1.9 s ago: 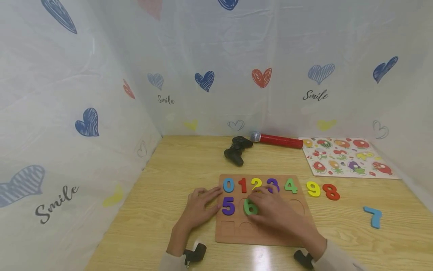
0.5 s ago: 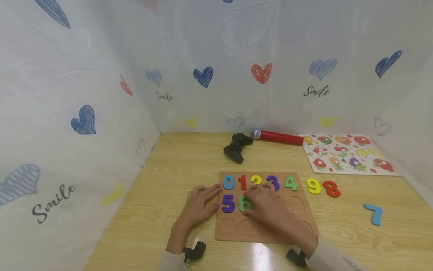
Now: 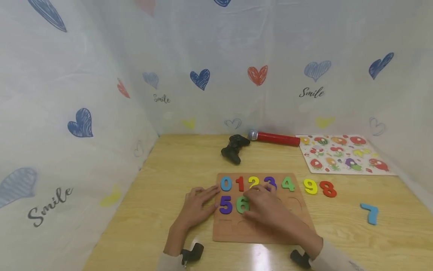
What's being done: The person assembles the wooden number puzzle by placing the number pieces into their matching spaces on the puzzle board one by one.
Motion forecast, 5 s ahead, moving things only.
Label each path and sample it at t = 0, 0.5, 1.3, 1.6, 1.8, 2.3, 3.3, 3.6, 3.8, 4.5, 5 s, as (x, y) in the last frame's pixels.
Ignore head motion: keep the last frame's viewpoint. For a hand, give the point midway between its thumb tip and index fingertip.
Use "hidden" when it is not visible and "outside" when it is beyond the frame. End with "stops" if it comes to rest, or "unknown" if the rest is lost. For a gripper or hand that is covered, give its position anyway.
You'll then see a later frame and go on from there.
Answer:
right hand: (242, 208) (266, 206) (289, 206) (295, 206) (298, 206) (306, 206) (325, 209) (332, 210) (337, 210) (348, 214) (357, 214)

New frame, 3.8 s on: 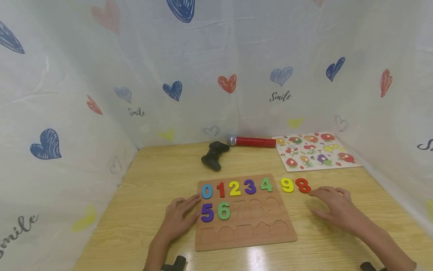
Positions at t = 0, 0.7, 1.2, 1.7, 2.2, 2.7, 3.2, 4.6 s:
blue number 7 piece: hidden hidden (341, 206) (341, 203) (342, 202) (340, 202) (333, 203) (308, 201)
right hand: (310, 205) (321, 207) (330, 206) (335, 206) (339, 206) (336, 206) (328, 208) (305, 206)

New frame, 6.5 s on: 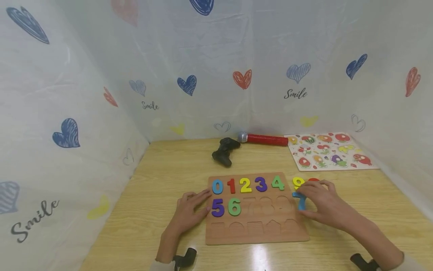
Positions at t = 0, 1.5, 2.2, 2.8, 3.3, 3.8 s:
blue number 7 piece: (301, 199) (280, 201) (269, 202) (260, 203) (255, 202) (252, 203)
right hand: (297, 206) (275, 206) (264, 206) (255, 207) (249, 207) (246, 208)

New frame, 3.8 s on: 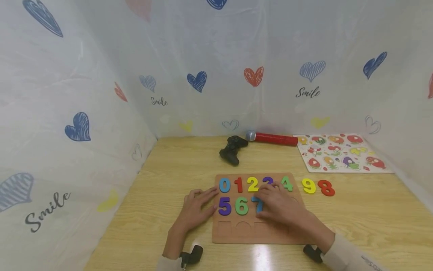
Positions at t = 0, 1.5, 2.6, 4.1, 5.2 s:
red number 8 piece: (326, 187) hidden (330, 188) (330, 188) (324, 197)
right hand: (254, 208) (300, 197) (320, 192) (325, 192) (318, 202)

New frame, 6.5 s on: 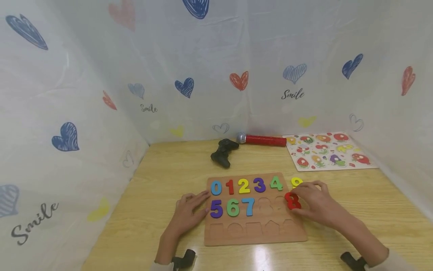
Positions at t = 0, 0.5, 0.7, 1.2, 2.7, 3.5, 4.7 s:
red number 8 piece: (293, 200) (289, 201) (288, 201) (285, 203) (267, 205) stops
right hand: (291, 206) (287, 206) (286, 206) (283, 207) (265, 209) stops

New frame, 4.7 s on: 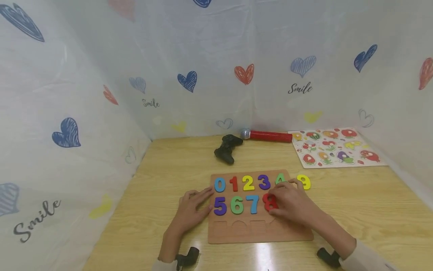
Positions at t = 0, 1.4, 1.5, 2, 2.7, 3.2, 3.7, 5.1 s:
right hand: (268, 207) (268, 199) (267, 201) (266, 209) (268, 205) (268, 205) (289, 191) (304, 184)

